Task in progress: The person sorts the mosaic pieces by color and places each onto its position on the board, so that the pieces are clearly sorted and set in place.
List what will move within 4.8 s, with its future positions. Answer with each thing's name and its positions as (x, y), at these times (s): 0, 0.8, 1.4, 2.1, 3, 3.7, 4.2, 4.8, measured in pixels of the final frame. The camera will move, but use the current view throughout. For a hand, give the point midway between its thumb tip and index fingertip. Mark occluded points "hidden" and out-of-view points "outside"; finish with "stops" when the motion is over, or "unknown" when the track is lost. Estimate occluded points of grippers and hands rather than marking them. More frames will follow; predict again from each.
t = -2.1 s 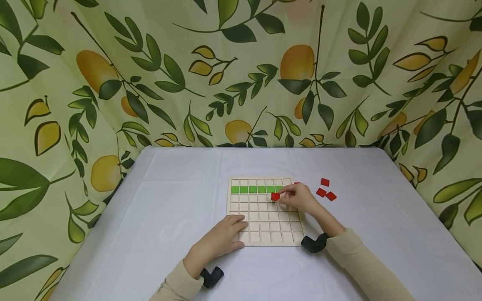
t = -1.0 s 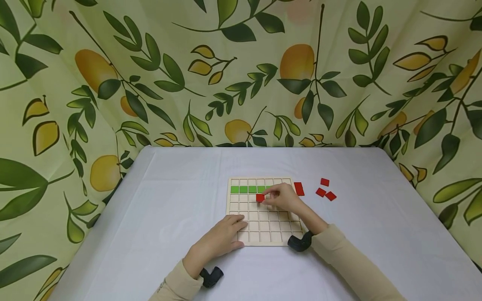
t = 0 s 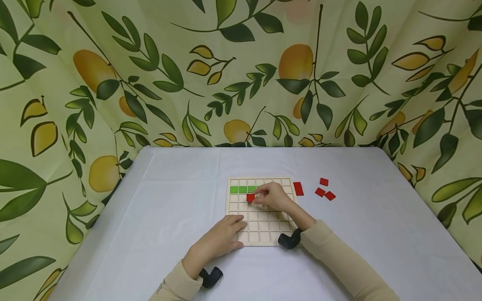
red square mosaic tile: (250, 197) (240, 197) (236, 197) stops
right hand: (255, 200) (245, 200) (240, 199) (237, 199) (236, 200) (246, 198) (254, 199) (265, 198)

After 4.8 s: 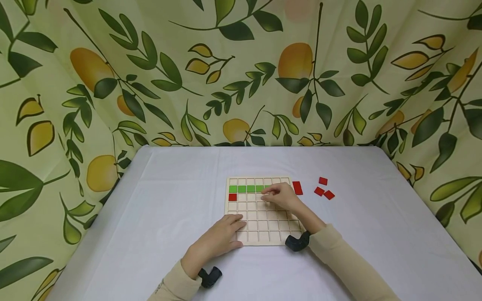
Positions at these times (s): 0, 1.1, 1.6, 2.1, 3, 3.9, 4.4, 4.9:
right hand: (264, 197) (287, 195) (299, 192) (311, 188) (326, 182) stops

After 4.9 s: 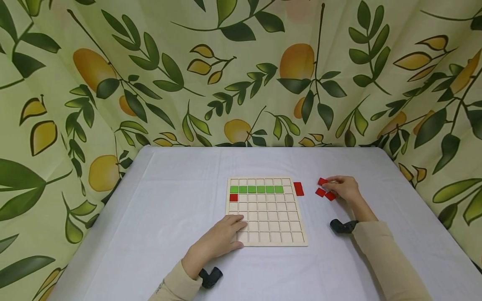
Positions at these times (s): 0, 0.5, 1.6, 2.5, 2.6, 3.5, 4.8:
red square mosaic tile: (322, 181) (316, 182) (307, 186) (294, 192) (293, 193) (282, 197) (267, 202)
right hand: (329, 183) (324, 183) (314, 188) (302, 194) (300, 196) (288, 198) (272, 205)

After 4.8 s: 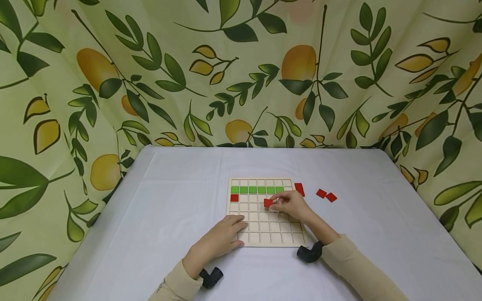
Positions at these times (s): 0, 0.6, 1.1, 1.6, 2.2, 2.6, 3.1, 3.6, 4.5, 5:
red square mosaic tile: (268, 202) (264, 202) (259, 200) (254, 198) (248, 197) (246, 197) stops
right hand: (273, 206) (269, 205) (263, 202) (258, 200) (253, 200) (250, 199) (248, 199) (247, 199) (248, 200) (253, 201)

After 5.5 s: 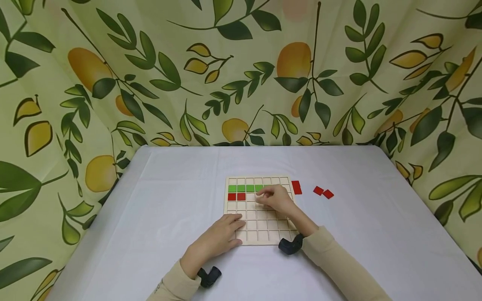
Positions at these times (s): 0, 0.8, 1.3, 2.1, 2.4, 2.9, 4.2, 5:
right hand: (258, 200) (270, 199) (280, 197) (301, 197) (310, 195) (322, 195) (336, 199) (336, 199)

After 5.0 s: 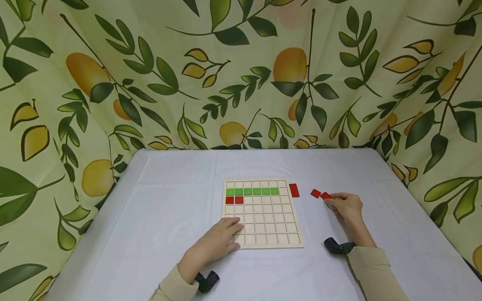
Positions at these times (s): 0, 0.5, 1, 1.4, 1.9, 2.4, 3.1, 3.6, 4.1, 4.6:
red square mosaic tile: (325, 196) (324, 194) (317, 192) (308, 192) (301, 193) (294, 194) (281, 194) (273, 196) (266, 197) (261, 197)
right hand: (333, 201) (331, 199) (324, 197) (317, 196) (308, 197) (301, 197) (287, 197) (279, 199) (272, 200) (266, 200)

